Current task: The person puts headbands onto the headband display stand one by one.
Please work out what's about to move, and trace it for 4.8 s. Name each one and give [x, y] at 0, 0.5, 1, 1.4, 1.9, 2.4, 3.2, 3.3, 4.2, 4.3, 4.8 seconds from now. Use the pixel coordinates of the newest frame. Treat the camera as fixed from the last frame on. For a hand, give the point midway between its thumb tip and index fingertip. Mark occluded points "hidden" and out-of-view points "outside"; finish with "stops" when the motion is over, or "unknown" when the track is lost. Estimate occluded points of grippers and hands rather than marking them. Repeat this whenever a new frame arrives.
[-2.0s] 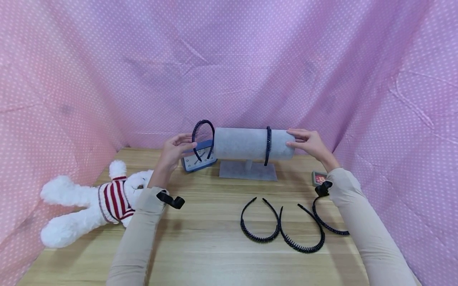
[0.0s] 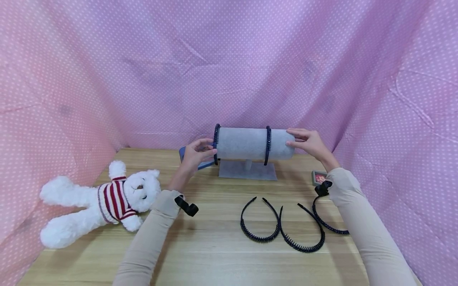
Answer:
black toothed headband: [216, 144] [216, 144] [216, 145] [216, 144] [216, 144] [216, 144] [223, 145] [224, 145] [236, 145] [237, 146] [242, 146]
left hand: [212, 146] [212, 145] [211, 144] [207, 135] [209, 130] [212, 128] [220, 132] [221, 133] [235, 137] [236, 137] [241, 137]

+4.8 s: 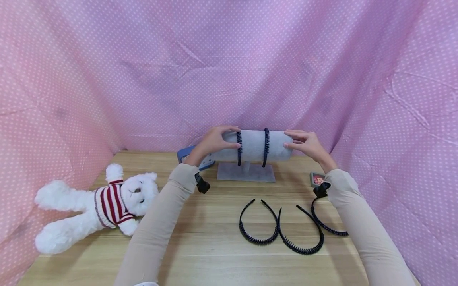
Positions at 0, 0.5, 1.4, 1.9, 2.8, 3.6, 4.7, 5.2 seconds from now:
black toothed headband: [240, 148] [243, 148] [252, 148] [257, 148] stops
left hand: [239, 138] [243, 138] [253, 139] [258, 139] [261, 138] [259, 167] [247, 234] [244, 237]

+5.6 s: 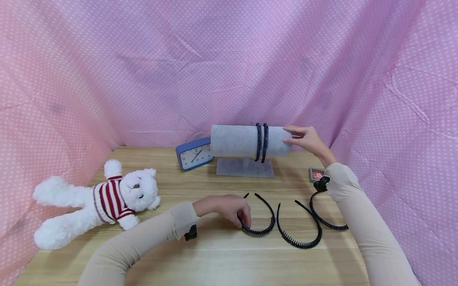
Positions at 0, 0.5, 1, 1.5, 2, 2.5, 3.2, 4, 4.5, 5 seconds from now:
black toothed headband: [256, 215] [249, 205] [241, 195] [232, 184] [212, 174] [200, 170] [193, 170] [190, 166] [194, 156] [202, 146]
left hand: [243, 230] [241, 220] [234, 205] [223, 186] [209, 175] [194, 165] [187, 164] [181, 158] [185, 150] [193, 141]

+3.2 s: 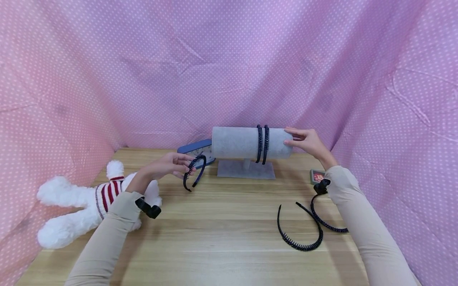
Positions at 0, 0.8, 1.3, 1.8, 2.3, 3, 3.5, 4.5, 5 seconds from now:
black toothed headband: [195, 171] [191, 167] [196, 157] [203, 147] [207, 143] [209, 135] [211, 141] stops
left hand: [188, 165] [183, 159] [186, 151] [194, 142] [201, 137] [205, 128] [208, 135] stops

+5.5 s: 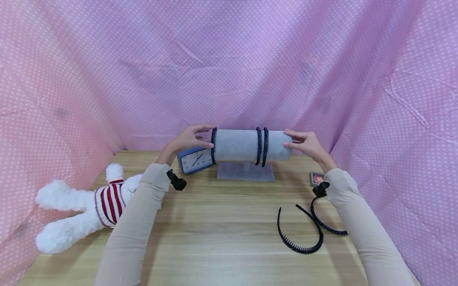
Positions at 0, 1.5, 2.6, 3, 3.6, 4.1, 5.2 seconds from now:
black toothed headband: [213, 145] [230, 146] [242, 147] [246, 147] [250, 147] stops
left hand: [212, 136] [229, 137] [242, 138] [246, 138] [251, 139] [253, 140] [254, 141]

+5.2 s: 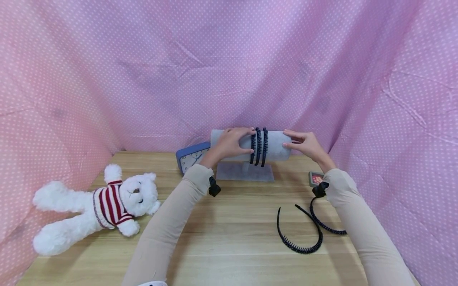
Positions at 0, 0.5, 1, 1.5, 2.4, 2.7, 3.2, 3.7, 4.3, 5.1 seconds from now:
black toothed headband: [300, 230] [300, 230] [300, 230] [300, 230] [300, 230] [300, 230] [298, 232] [292, 226] [287, 218] [262, 196]
left hand: [254, 141] [254, 142] [254, 142] [260, 151] [294, 224] [294, 241] [294, 252] [285, 244] [280, 234] [259, 205]

